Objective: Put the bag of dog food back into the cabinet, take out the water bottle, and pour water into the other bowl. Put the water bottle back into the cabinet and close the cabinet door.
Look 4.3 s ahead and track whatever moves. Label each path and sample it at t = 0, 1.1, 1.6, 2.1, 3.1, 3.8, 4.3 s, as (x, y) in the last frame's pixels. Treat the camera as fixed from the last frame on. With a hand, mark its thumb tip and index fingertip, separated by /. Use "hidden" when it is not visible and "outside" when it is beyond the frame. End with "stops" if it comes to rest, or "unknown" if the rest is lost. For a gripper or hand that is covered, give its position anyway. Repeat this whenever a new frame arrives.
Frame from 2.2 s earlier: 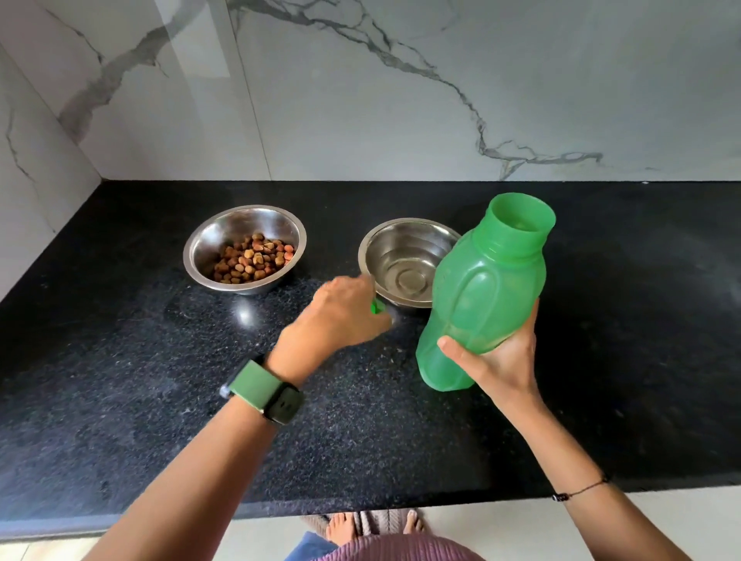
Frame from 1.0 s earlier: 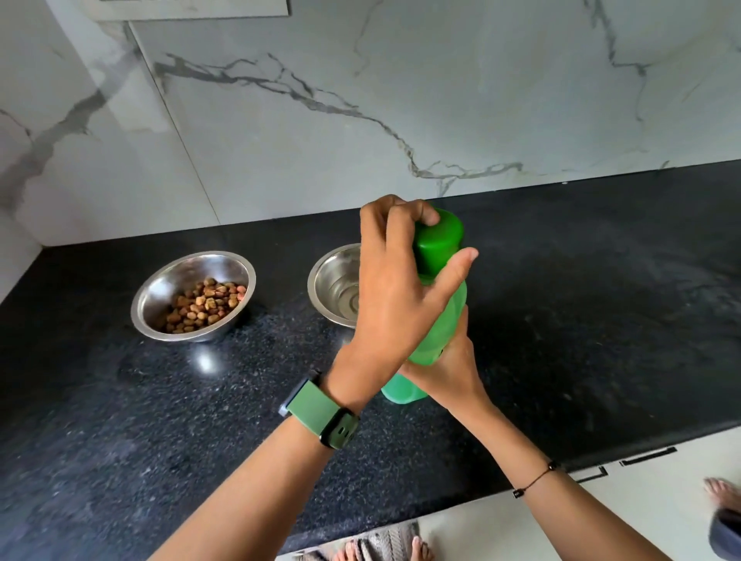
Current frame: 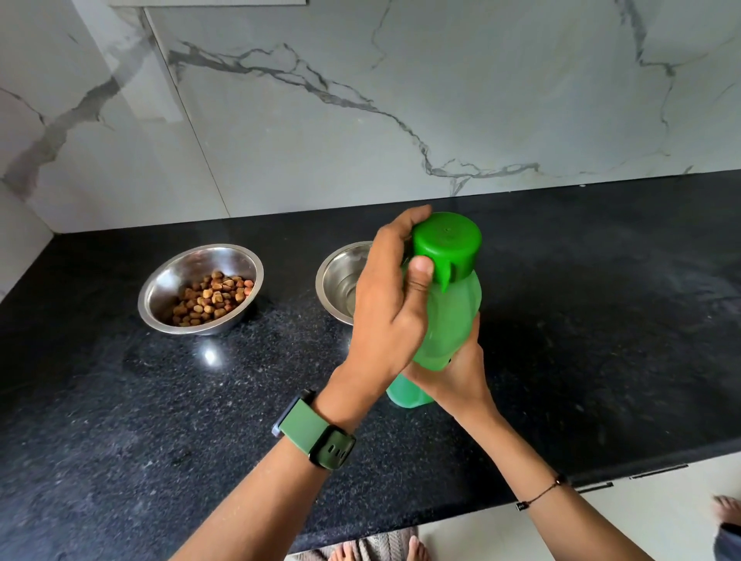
green plastic water bottle: (441, 322) (446, 328) (446, 332) (447, 336) (430, 327) (423, 312) outside
green bottle cap: (447, 244) (441, 244) (441, 245) (441, 245) (441, 244) (429, 227) hidden
left hand: (425, 245)/(420, 212) (470, 269)/(406, 200) (481, 273)/(425, 213) (469, 267)/(442, 216) (457, 282)/(451, 220) (426, 332)/(417, 273) outside
right hand: (390, 358)/(441, 295) (392, 354)/(441, 299) (391, 350)/(441, 299) (389, 352)/(434, 304) (392, 347)/(444, 296) (403, 356)/(431, 290) outside

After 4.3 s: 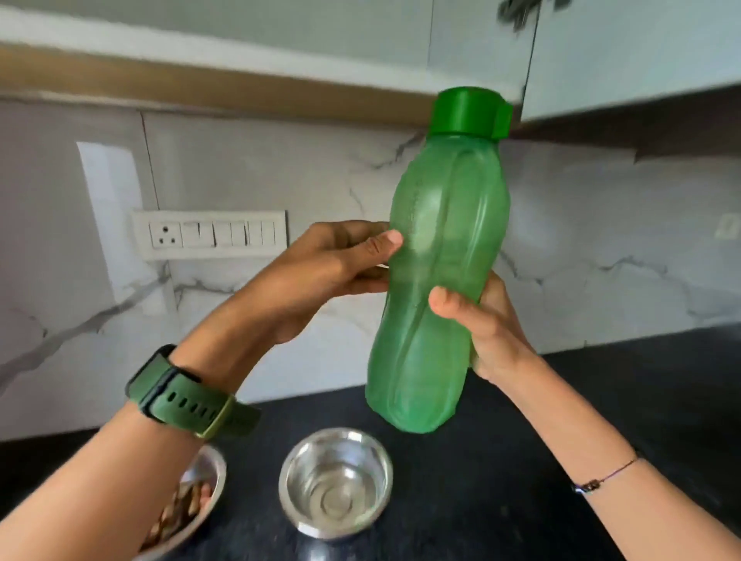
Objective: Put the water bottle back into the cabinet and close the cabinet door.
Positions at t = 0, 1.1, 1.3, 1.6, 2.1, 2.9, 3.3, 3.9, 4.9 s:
green plastic water bottle: (440, 268) outside outside (422, 10) (418, 27) (419, 37) stops
green bottle cap: (469, 113) outside outside outside outside outside stops
left hand: (402, 240)/(424, 243) (424, 13)/outside (423, 28)/(418, 15) (418, 30)/(400, 20) (415, 66)/(407, 56) (385, 92)/(396, 54) (370, 78)/(406, 61) outside unknown
right hand: (423, 296)/(413, 263) outside outside outside/(436, 8) (444, 45)/(436, 45) (429, 78)/(422, 62) (426, 76)/(427, 72) outside unknown

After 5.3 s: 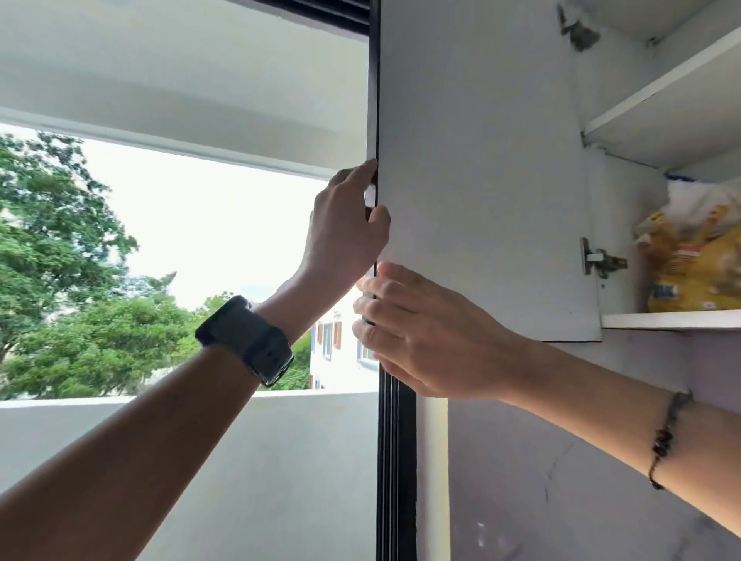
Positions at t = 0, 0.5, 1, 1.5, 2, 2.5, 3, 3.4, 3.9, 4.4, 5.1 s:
cabinet door with WS 19 label: (484, 162) (667, 98) outside outside outside outside stops
left hand: (374, 206)/(379, 156) (722, 120)/(706, 56) outside outside outside unknown
right hand: (370, 331)/(367, 321) (655, 317)/(655, 317) outside outside outside unknown

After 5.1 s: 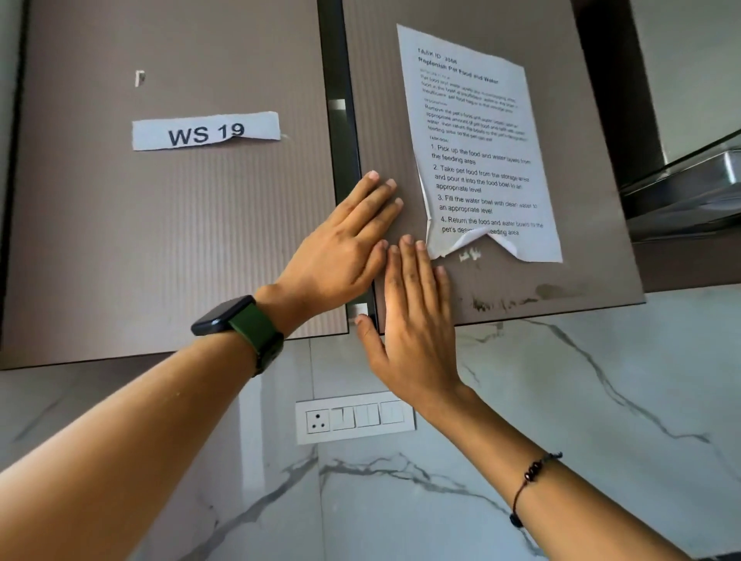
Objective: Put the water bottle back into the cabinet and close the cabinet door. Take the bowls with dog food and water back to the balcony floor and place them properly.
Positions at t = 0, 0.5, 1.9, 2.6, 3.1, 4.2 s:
cabinet door with instruction sheet: (480, 156) (483, 185) hidden hidden hidden hidden
left hand: (388, 238)/(391, 200) (359, 267)/(361, 226) outside outside outside unknown
right hand: (362, 308)/(396, 248) (351, 314)/(371, 272) outside outside outside outside

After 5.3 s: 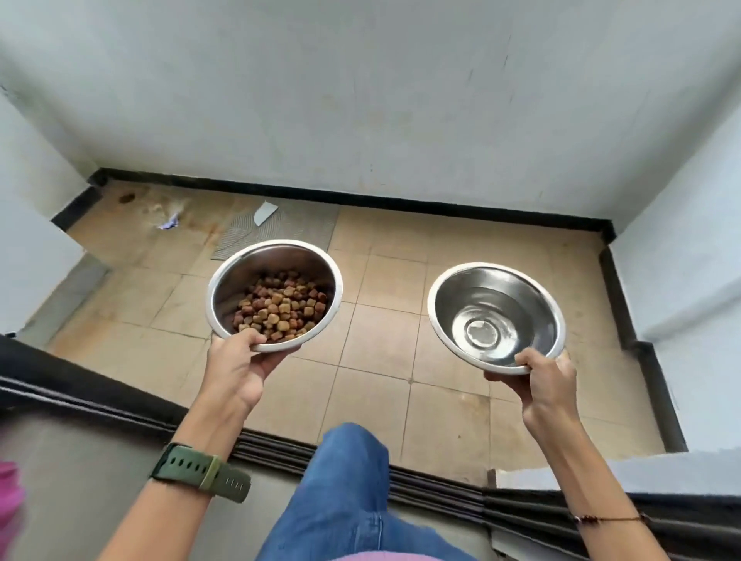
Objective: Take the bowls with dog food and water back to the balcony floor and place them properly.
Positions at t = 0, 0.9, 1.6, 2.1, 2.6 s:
steel bowl of dog food: (274, 295) (334, 152) (364, 235) (366, 273) hidden
steel water bowl: (496, 317) (430, 153) (420, 234) (415, 269) (415, 269)
left hand: (263, 341)/(252, 304) (324, 174)/(318, 163) (359, 244)/(359, 244) (369, 301)/(366, 297) unknown
right hand: (515, 360)/(524, 334) (438, 177)/(446, 163) (423, 248)/(429, 242) (417, 282)/(421, 278) (417, 281)/(420, 279)

